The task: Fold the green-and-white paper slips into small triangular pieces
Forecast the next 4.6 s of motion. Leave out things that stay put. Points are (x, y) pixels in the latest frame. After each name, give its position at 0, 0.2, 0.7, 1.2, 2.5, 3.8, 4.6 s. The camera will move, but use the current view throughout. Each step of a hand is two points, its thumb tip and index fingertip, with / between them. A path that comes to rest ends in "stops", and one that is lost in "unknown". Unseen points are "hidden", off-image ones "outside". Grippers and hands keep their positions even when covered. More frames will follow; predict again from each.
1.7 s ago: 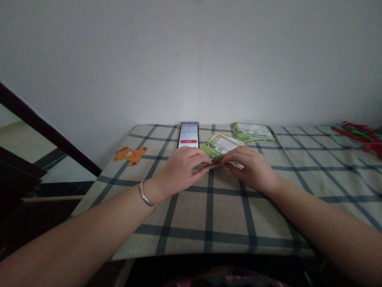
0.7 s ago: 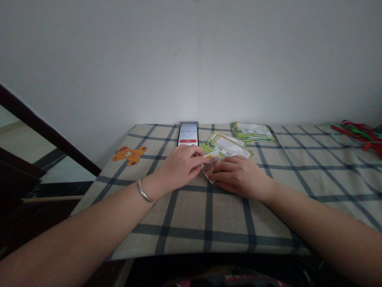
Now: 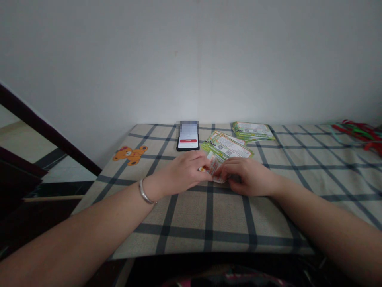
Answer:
left hand: (207, 177)/(213, 180) (210, 180)/(215, 181) (203, 181)/(213, 184) (205, 180)/(215, 184) (205, 181)/(216, 182) (207, 184)/(217, 181) (207, 185)/(217, 181)
right hand: (235, 181)/(219, 182) (235, 181)/(219, 180) (226, 174)/(221, 174) (231, 176)/(222, 177) (220, 170)/(219, 170) (222, 173)/(218, 172) (224, 173)/(220, 173)

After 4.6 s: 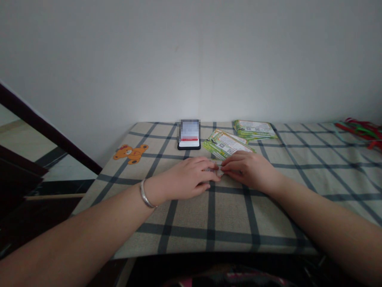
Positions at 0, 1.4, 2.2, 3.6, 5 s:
left hand: (209, 185)/(220, 181) (210, 185)/(217, 182) (209, 186)/(219, 184) (214, 180)/(212, 175) (203, 170)/(208, 169)
right hand: (226, 172)/(223, 173) (230, 173)/(229, 177) (238, 167)/(240, 171) (227, 172)/(226, 171) (229, 168)/(222, 169)

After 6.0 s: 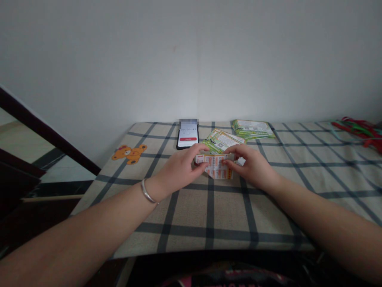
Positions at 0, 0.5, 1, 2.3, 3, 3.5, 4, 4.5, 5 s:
left hand: (204, 164)/(208, 150) (206, 169)/(212, 153) (208, 178)/(218, 175) (206, 179)/(214, 177) (205, 182)/(217, 181) (206, 183)/(216, 184) (206, 181)/(216, 182) (207, 184)/(219, 181) (207, 183)/(219, 181)

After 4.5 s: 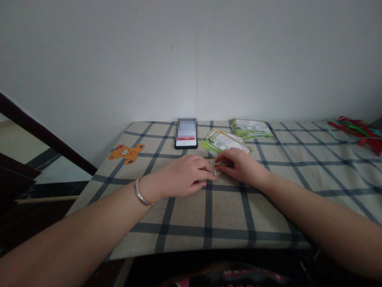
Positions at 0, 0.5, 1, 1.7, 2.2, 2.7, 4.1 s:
right hand: (219, 168)/(217, 165) (221, 172)/(217, 170) (220, 169)/(215, 169) (220, 170)/(216, 173) (220, 177)/(215, 177) (222, 178)/(217, 177) (234, 166)/(229, 167)

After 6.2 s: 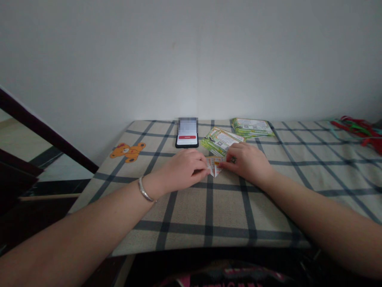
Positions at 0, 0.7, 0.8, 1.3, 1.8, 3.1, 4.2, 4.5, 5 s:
left hand: (210, 172)/(207, 175) (202, 163)/(195, 166) (201, 162)/(194, 164) (204, 165)/(203, 157) (203, 164)/(202, 159) (204, 165)/(202, 162) (206, 170)/(208, 169) (204, 171)/(211, 175) (208, 176)/(210, 173)
right hand: (221, 163)/(230, 163) (224, 169)/(216, 172) (222, 170)/(217, 172) (218, 169)/(217, 170) (219, 166)/(213, 159) (218, 165)/(218, 162) (225, 169)/(219, 170) (225, 168)/(219, 168) (222, 166)/(220, 166)

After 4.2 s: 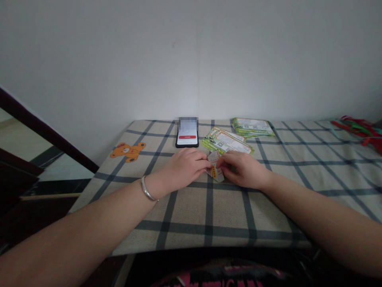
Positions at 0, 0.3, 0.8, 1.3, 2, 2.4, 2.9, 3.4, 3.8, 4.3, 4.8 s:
left hand: (206, 170)/(208, 169) (203, 170)/(211, 175) (208, 176)/(209, 173) (210, 179)/(208, 165) (209, 174)/(206, 172) (208, 173)/(206, 173) (209, 174)/(208, 171) (209, 170)/(204, 171) stops
right hand: (225, 169)/(218, 170) (225, 167)/(219, 168) (222, 166)/(219, 166) (221, 170)/(225, 171) (221, 174)/(216, 167) (221, 175)/(219, 175) (221, 170)/(219, 172) (216, 169)/(218, 169) (215, 166)/(218, 169) (220, 170)/(222, 169) (229, 168)/(228, 171)

